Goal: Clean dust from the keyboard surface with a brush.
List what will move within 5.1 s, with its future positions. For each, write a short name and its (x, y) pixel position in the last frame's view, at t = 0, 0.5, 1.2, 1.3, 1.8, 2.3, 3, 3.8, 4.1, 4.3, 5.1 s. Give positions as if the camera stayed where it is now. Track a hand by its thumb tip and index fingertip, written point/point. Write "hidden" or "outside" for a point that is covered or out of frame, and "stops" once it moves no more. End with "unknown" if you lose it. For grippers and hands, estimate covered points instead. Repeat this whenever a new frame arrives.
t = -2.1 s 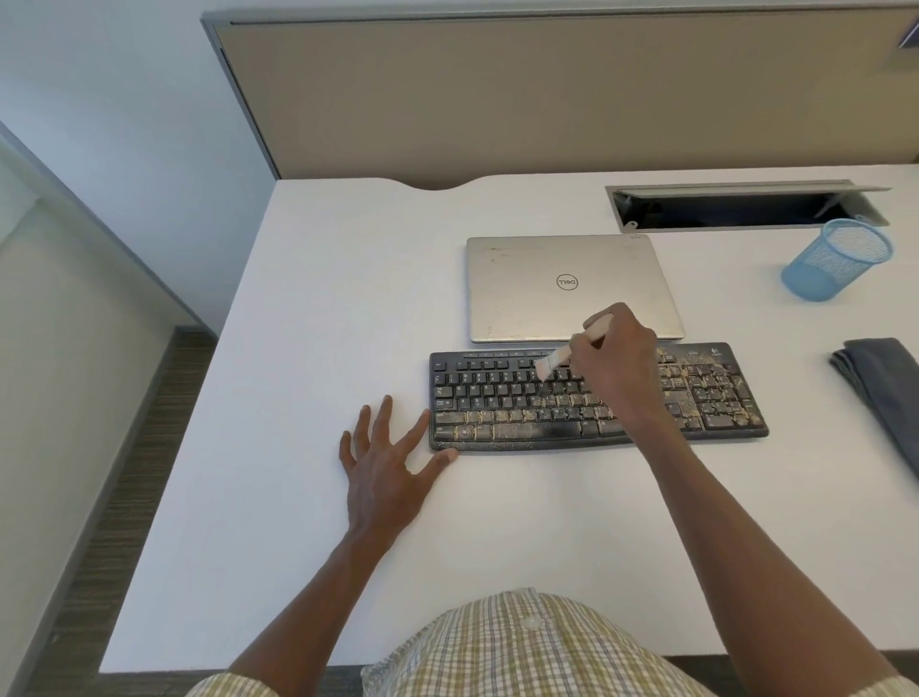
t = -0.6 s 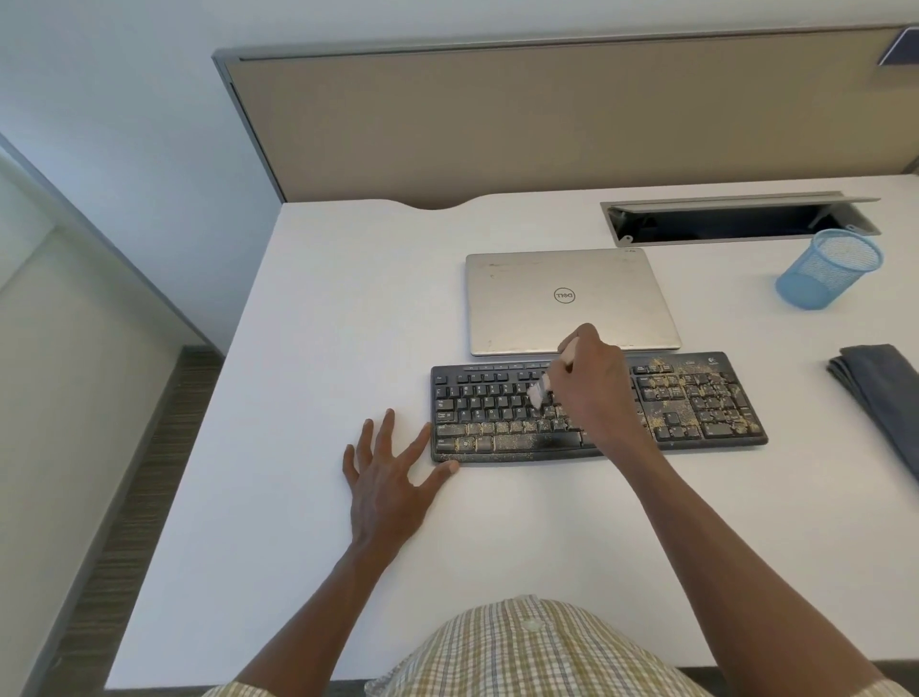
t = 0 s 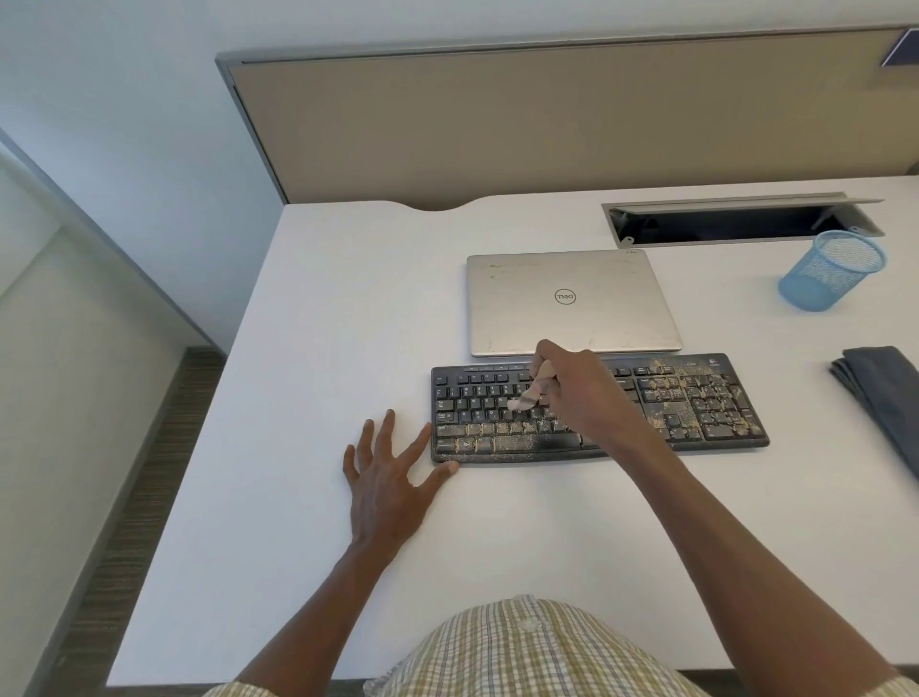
small wooden-handled brush: (536, 388) (556, 386) (561, 386) (575, 382) (570, 371) (573, 382) (563, 374) (585, 381) (584, 369) (585, 372) (587, 382)
right hand: (550, 378)/(539, 375) (570, 372)/(560, 373) (573, 378)/(565, 375) (581, 372)/(582, 366) (579, 358)/(587, 356) (579, 371)/(586, 368) (574, 364)/(573, 361) (600, 375)/(591, 369) (592, 359)/(602, 357) (594, 359)/(602, 356) (598, 367)/(602, 367)

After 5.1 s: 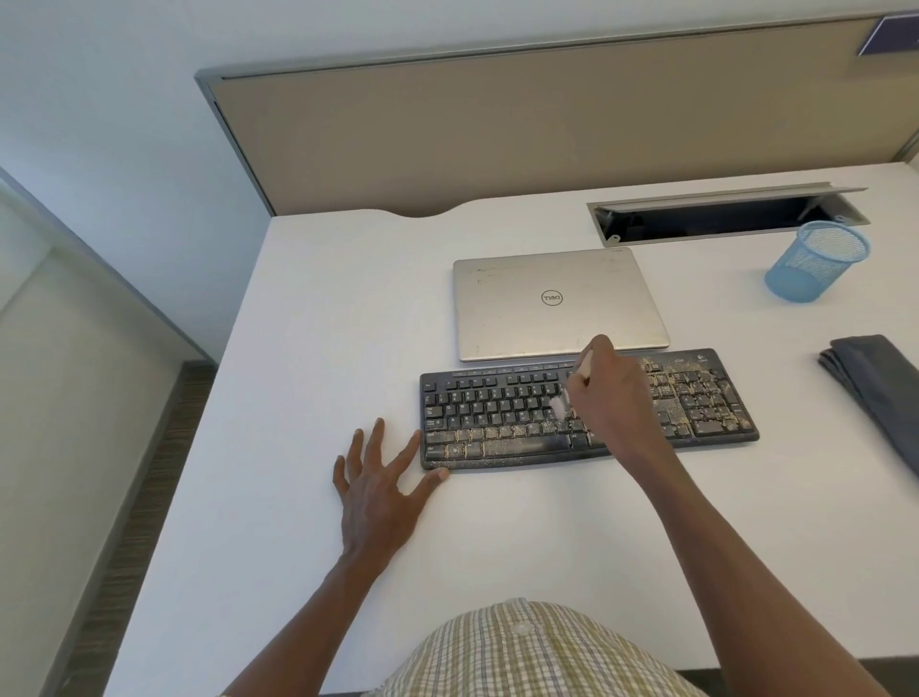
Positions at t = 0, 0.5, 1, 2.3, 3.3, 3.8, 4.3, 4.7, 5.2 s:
small wooden-handled brush: (573, 384) (571, 390) (589, 380) (585, 382) (574, 388) (590, 389) (612, 375) (601, 382) (596, 380)
right hand: (583, 368)/(587, 368) (591, 381)/(572, 379) (601, 368)/(601, 363) (596, 365)/(596, 365) (590, 382)/(576, 382) (606, 382)/(591, 381) (630, 367)/(624, 367) (612, 368)/(609, 368) (608, 368)/(605, 368)

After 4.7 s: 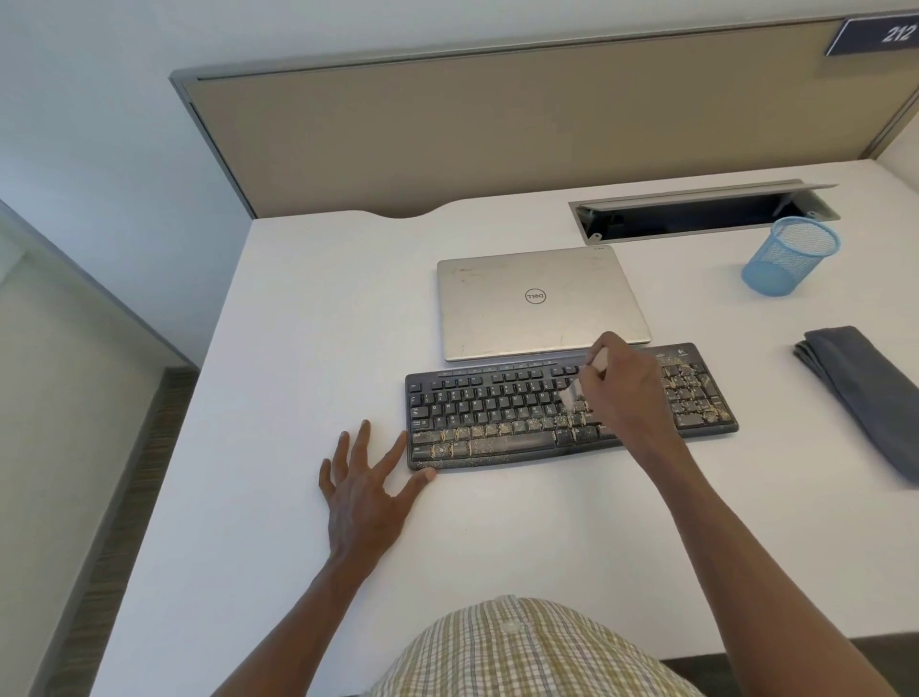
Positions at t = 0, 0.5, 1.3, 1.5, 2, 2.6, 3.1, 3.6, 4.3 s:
small wooden-handled brush: (584, 378) (580, 377) (579, 376) (571, 366) (568, 379) (572, 377) (604, 360) (593, 373) (583, 365)
right hand: (595, 364)/(591, 364) (591, 364)/(588, 364) (590, 364)/(589, 365) (582, 356)/(582, 354) (577, 366)/(575, 367) (592, 367)/(580, 373) (617, 349)/(620, 345) (605, 362)/(605, 363) (597, 354)/(595, 354)

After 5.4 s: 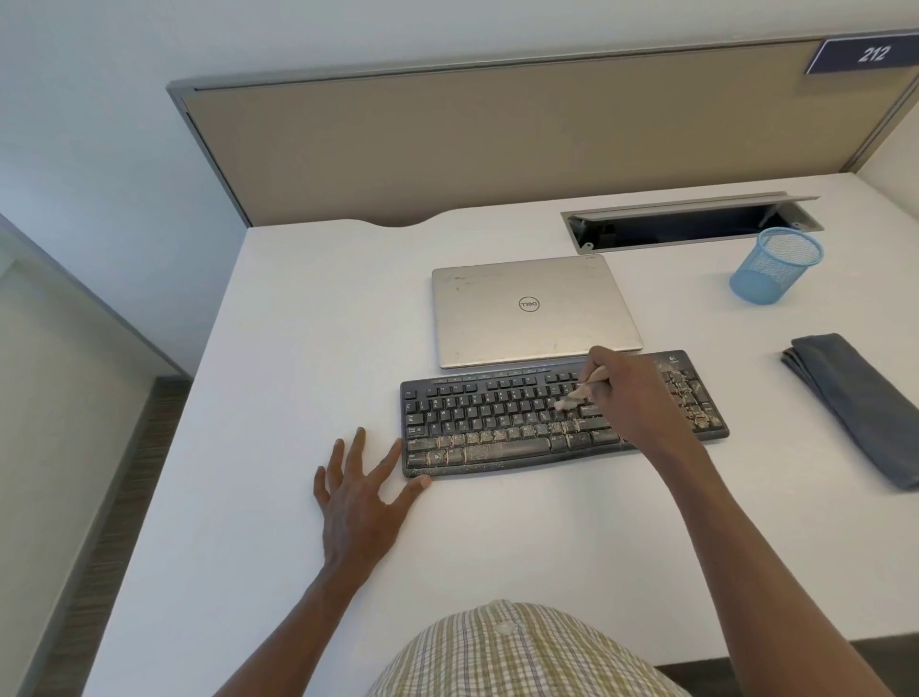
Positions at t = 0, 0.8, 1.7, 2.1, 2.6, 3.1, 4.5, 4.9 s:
small wooden-handled brush: (583, 389) (601, 379) (603, 372) (593, 371) (593, 388) (593, 384) (615, 375) (630, 363)
right hand: (604, 381)/(591, 384) (616, 366)/(617, 367) (617, 360)/(616, 361) (606, 363)/(607, 362) (604, 373)/(603, 373) (605, 372)/(603, 373) (631, 368)/(629, 370) (648, 354)/(650, 356)

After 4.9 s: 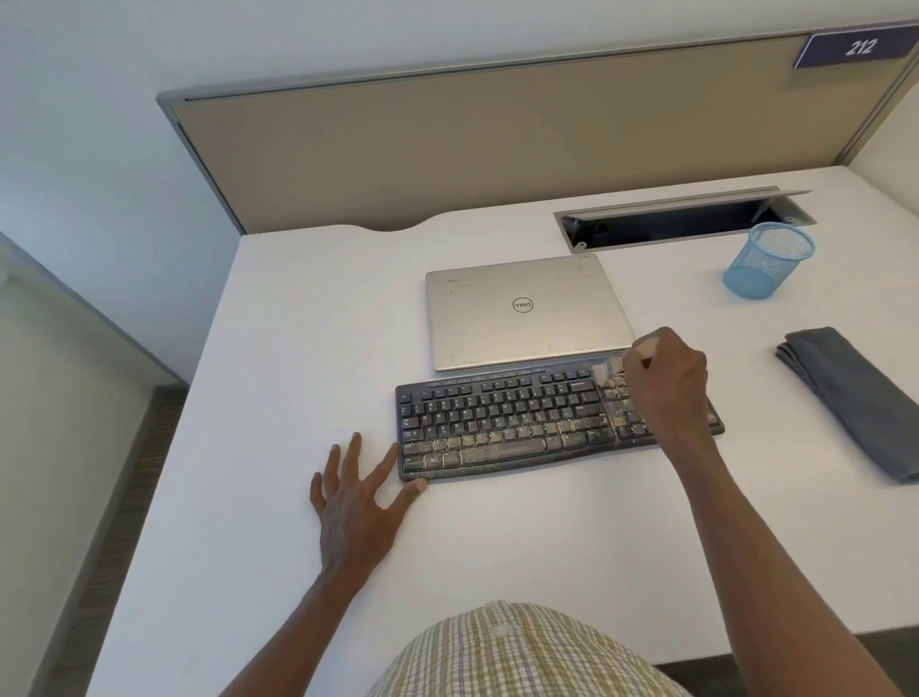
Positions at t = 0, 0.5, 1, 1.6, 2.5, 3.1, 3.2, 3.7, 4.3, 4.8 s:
small wooden-handled brush: (623, 362) (617, 385) (599, 369) (590, 380) (616, 390) (598, 381) (577, 392) (448, 408) (414, 413) (432, 413)
right hand: (640, 353)/(642, 354) (636, 366)/(636, 372) (614, 362)/(617, 365) (609, 370)/(601, 378) (640, 384)/(632, 385) (611, 378)/(603, 375) (585, 390)/(580, 383) (458, 405)/(456, 400) (422, 408)/(419, 404) (441, 405)/(438, 400)

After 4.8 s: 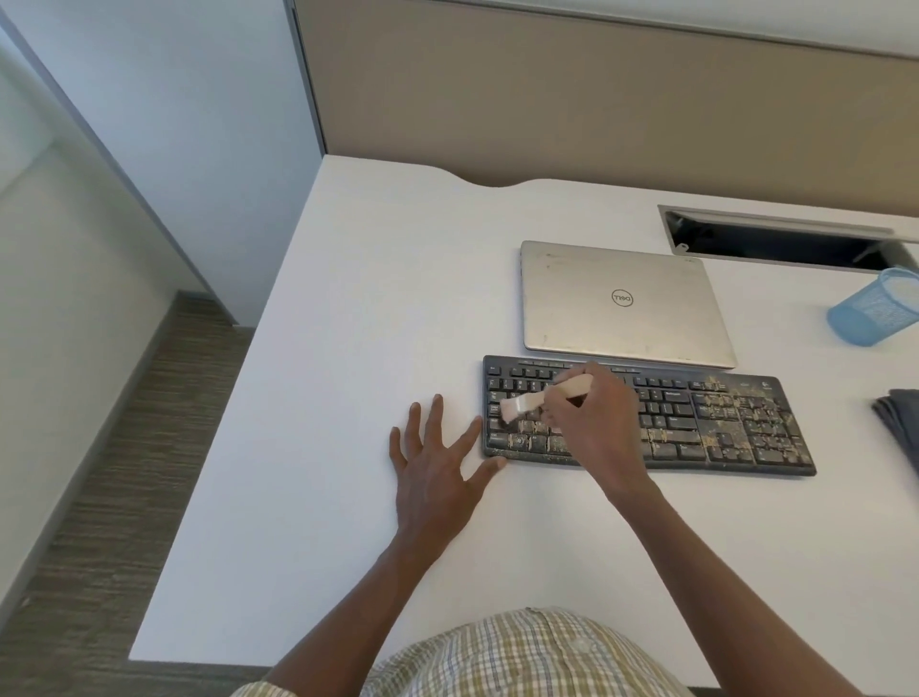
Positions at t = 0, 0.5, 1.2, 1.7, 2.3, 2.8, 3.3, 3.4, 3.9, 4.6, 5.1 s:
small wooden-handled brush: (546, 397) (517, 387) (539, 380) (532, 391) (510, 394) (505, 406) (540, 409) (545, 394) (546, 392) (550, 402) (567, 391)
right hand: (557, 391)/(555, 385) (532, 384)/(521, 383) (546, 375)/(546, 375) (541, 377)/(542, 379) (528, 383)/(515, 385) (521, 399)/(507, 400) (555, 402)/(544, 397) (564, 385)/(554, 383) (554, 384)/(555, 383) (561, 391)/(558, 388) (576, 385)/(577, 383)

